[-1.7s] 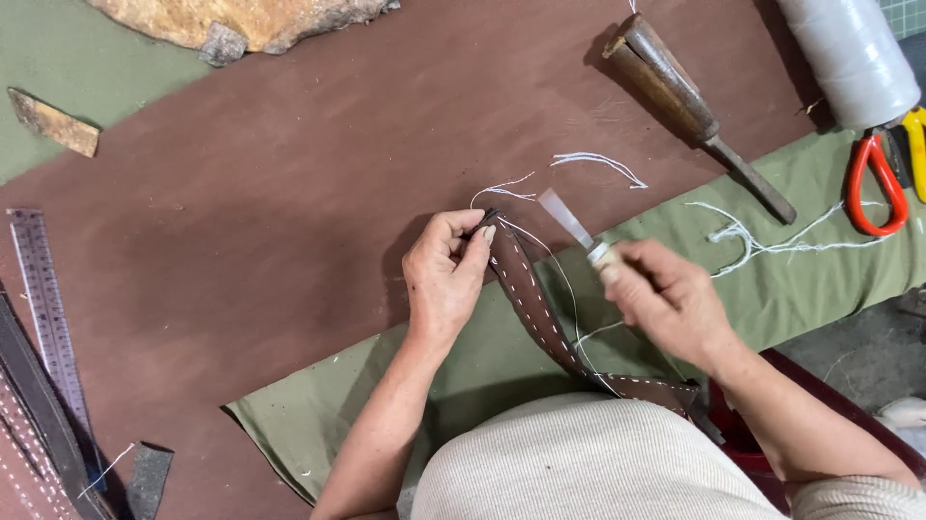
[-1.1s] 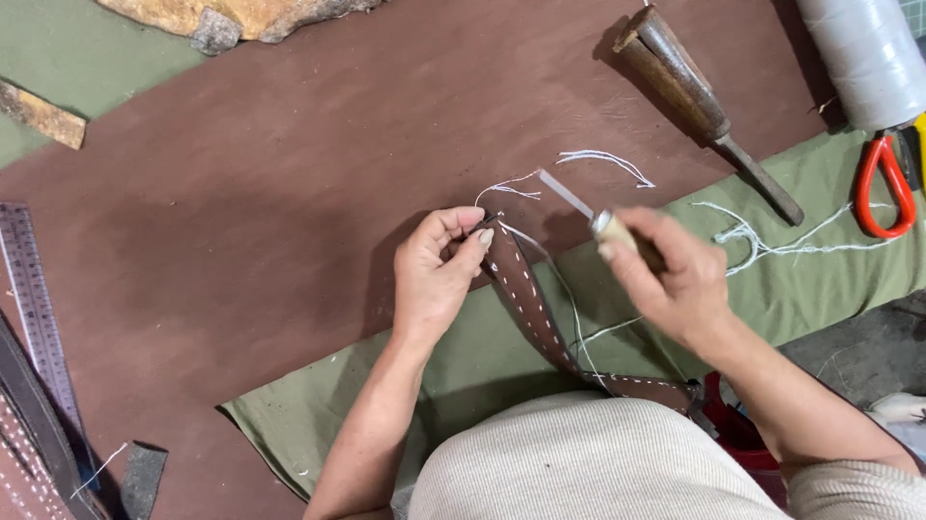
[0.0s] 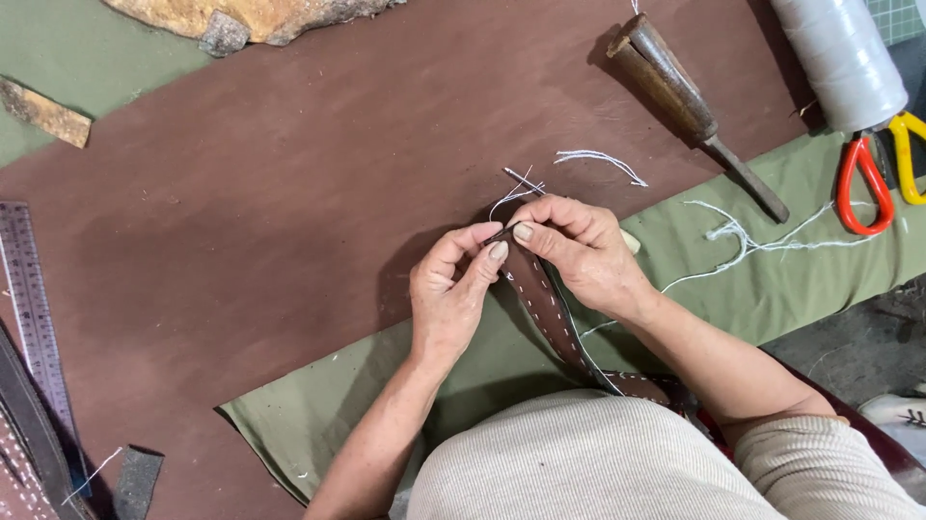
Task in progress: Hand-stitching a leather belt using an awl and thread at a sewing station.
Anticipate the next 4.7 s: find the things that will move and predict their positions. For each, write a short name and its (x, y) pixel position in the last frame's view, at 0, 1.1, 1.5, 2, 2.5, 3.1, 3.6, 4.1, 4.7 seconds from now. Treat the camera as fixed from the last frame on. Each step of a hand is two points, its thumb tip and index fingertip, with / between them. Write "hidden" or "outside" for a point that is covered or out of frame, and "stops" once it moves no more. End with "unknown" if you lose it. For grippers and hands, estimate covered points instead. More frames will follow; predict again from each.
wooden-handled stitching awl: (582, 214) (648, 163) (577, 306) (570, 296) (586, 294) (530, 257) (514, 211) (538, 225) (519, 201)
brown leather belt with white stitching: (570, 351) (565, 357) (566, 357) (560, 355) (557, 364) (608, 425) (559, 383) (552, 377) (529, 360)
white stitching thread: (567, 312) (561, 314) (566, 321) (563, 322) (566, 321) (546, 328) (520, 338) (510, 332) (500, 311)
left hand: (500, 247)/(495, 226) (496, 253)/(495, 247) (494, 253)/(493, 241) (496, 254)/(494, 242) (501, 262)/(504, 251) (431, 213)/(480, 208) (516, 212)/(526, 213) (523, 220)/(535, 225) (487, 200)/(486, 184)
right hand: (515, 231)/(510, 237) (653, 183)/(674, 162) (595, 329)/(581, 290) (581, 317)/(568, 281) (602, 319)/(579, 277) (539, 289)/(553, 221) (505, 227)/(511, 183) (534, 187)/(517, 206) (519, 204)/(516, 175)

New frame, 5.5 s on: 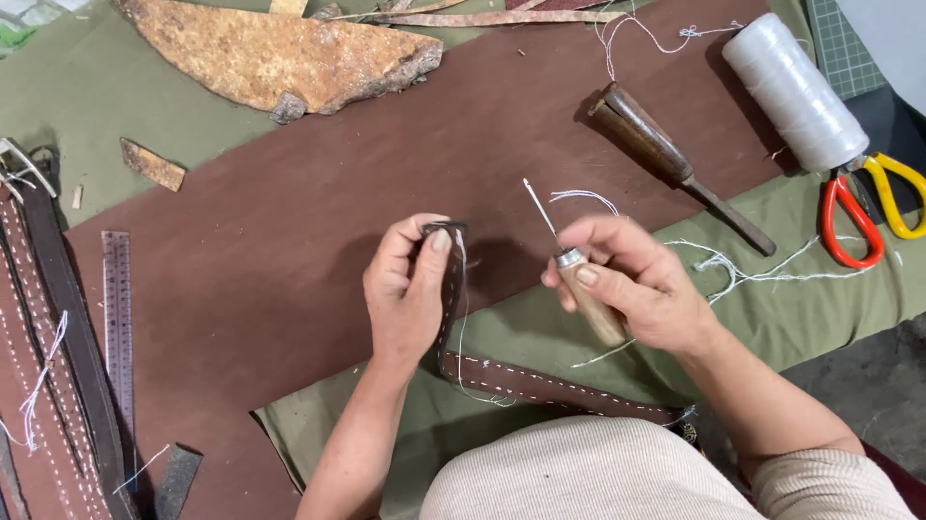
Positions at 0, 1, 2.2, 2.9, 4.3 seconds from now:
wooden-handled stitching awl: (573, 264) (518, 259) (524, 267) (530, 262) (531, 258)
brown leather belt with white stitching: (488, 376) (483, 389) (487, 387) (504, 387) (500, 385)
white stitching thread: (464, 318) (465, 334) (469, 338) (512, 309) (524, 306)
left hand: (441, 236)/(446, 224) (475, 267)/(484, 259) (480, 274)/(492, 269) (506, 274)/(514, 269) (517, 263)/(526, 266)
right hand: (581, 273)/(562, 233) (515, 272)/(504, 255) (521, 279)/(509, 261) (528, 281)/(527, 279) (535, 274)/(535, 284)

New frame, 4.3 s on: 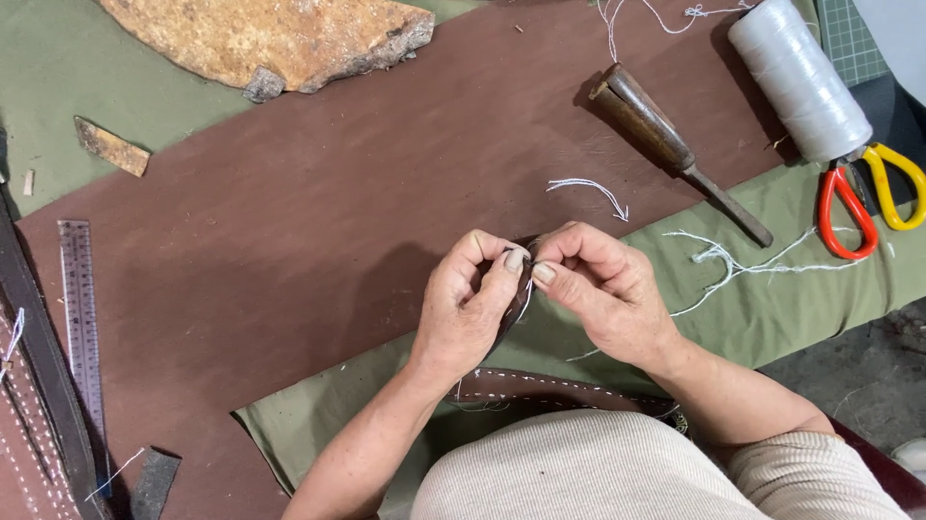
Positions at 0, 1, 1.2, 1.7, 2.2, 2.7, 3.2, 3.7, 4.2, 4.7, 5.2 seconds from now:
wooden-handled stitching awl: (534, 250) hidden hidden (552, 241) (550, 250) hidden hidden hidden (550, 274) (557, 287) (558, 292)
brown leather belt with white stitching: (499, 384) (510, 392) (520, 385) (519, 380) (511, 389) (508, 401) (524, 386) (502, 381) (497, 393) (501, 400) (501, 401)
white stitching thread: (525, 300) (541, 299) (548, 304) (544, 301) (542, 304) (548, 306) (555, 302) (538, 291) (493, 324) (498, 334) (498, 335)
left hand: (517, 255)/(526, 257) (532, 250)/(538, 256) (532, 255)/(536, 266) (530, 255)/(534, 267) (531, 256)/(536, 266) (543, 259)/(544, 262) (544, 260)/(547, 258) (536, 255)/(541, 250) (511, 251)/(523, 243) (512, 265)/(525, 254) (514, 270)/(527, 259)
right hand: (538, 268)/(538, 278) (559, 261)/(558, 280) (560, 264)/(564, 289) (559, 263)/(562, 289) (558, 267)/(558, 289) (565, 260)/(567, 276) (567, 261)/(570, 276) (565, 257)/(559, 260) (556, 286)/(536, 276) (555, 295)/(545, 277) (558, 302)/(548, 284)

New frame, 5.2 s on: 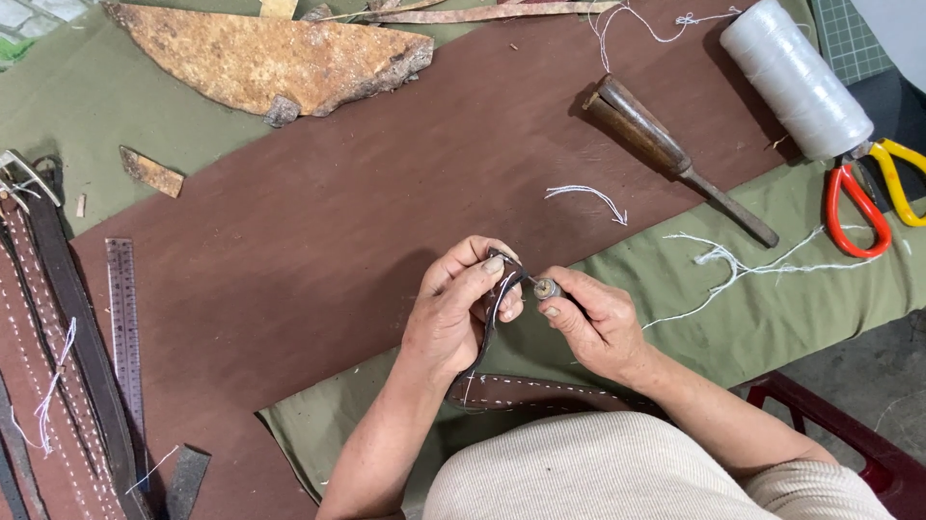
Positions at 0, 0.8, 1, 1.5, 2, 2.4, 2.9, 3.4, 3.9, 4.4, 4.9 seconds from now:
brown leather belt with white stitching: (489, 391) (485, 391) (486, 391) (477, 380) (481, 381) (478, 378) (476, 376) (473, 373) stops
white stitching thread: (486, 329) (482, 327) (481, 328) (472, 323) (488, 265) (479, 278) (464, 301) (464, 286) (450, 293) (448, 295) (472, 289)
left hand: (500, 267)/(513, 257) (497, 264)/(509, 252) (495, 262)/(506, 252) (485, 241)/(495, 228) (500, 276)/(478, 259) (476, 276)/(477, 277) (462, 277)/(469, 279) (460, 275)/(469, 277) (469, 255)/(468, 258) (481, 255)/(480, 260) (482, 275)/(487, 277)
right hand: (547, 299)/(538, 282) (544, 301)/(532, 289) (545, 302)/(524, 305) (545, 287)/(535, 280) (540, 284)/(534, 277) (537, 291)/(533, 277) (536, 296)/(533, 278) stops

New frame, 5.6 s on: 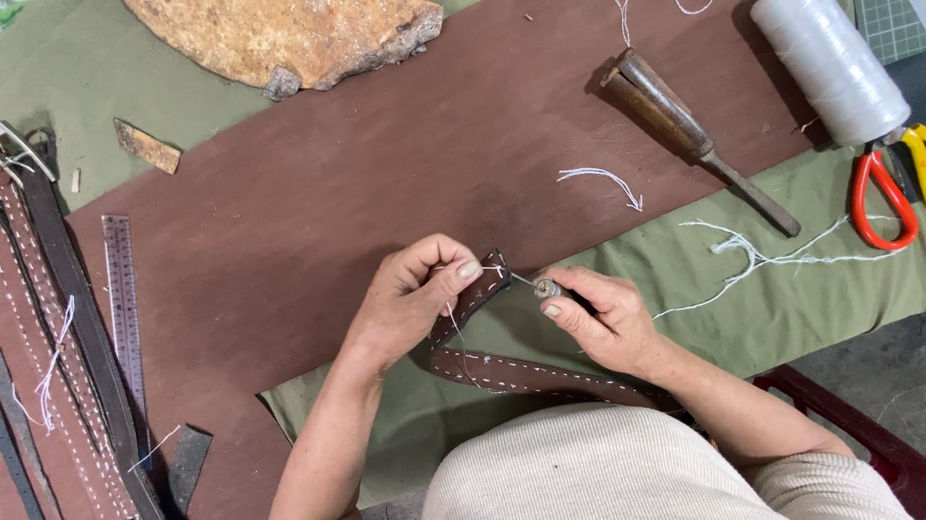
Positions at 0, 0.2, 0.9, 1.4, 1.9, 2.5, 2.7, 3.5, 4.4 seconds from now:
wooden-handled stitching awl: (547, 289) (546, 288) (537, 298) (551, 314) (562, 316) (560, 307) (562, 298) (561, 305) (626, 252)
white stitching thread: (466, 277) (462, 278) (469, 319) (475, 344) (481, 351) (469, 359) (510, 303) (504, 302) (487, 310)
left hand: (469, 263)/(470, 276) (439, 272)/(444, 289) (467, 274)/(496, 263) (489, 318)/(501, 315) (496, 322)/(504, 319) (496, 307)/(507, 300) (507, 317)/(513, 281) (500, 321)/(502, 286) (454, 271)/(466, 254)
right hand: (543, 296)/(537, 283) (545, 299)/(536, 289) (534, 307)/(524, 293) (551, 324)/(538, 312) (566, 331)/(554, 313) (555, 318)/(545, 290) (562, 305)/(543, 289) (567, 315)/(545, 300) (575, 273)/(577, 255)

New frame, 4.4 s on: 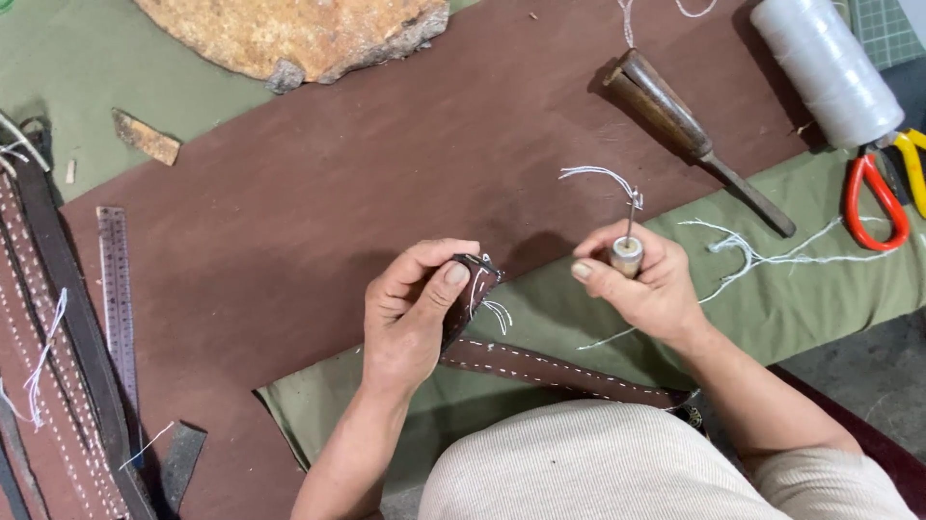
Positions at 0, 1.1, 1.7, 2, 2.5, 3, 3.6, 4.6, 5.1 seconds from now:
wooden-handled stitching awl: (627, 251) (566, 271) (578, 250) (564, 281) (590, 241) (570, 238) (576, 250) (584, 241) (593, 245)
white stitching thread: (492, 306) (494, 295) (493, 290) (494, 292) (503, 281) (506, 282) (501, 270) (510, 270) (511, 261)
left hand: (459, 267)/(471, 250) (460, 284)/(469, 282) (467, 282)/(478, 278) (468, 282)/(478, 278) (475, 278)/(486, 274) (482, 277)/(491, 273) (473, 272)/(483, 267) (472, 270)/(484, 261) (466, 267)/(480, 258)
right hand: (576, 272)/(579, 254) (507, 296)/(501, 274) (518, 281)/(506, 263) (499, 292)/(499, 273) (533, 260)/(516, 242) (514, 265)/(512, 260) (519, 272)/(513, 255) (528, 272)/(534, 262) (538, 261)/(530, 234)

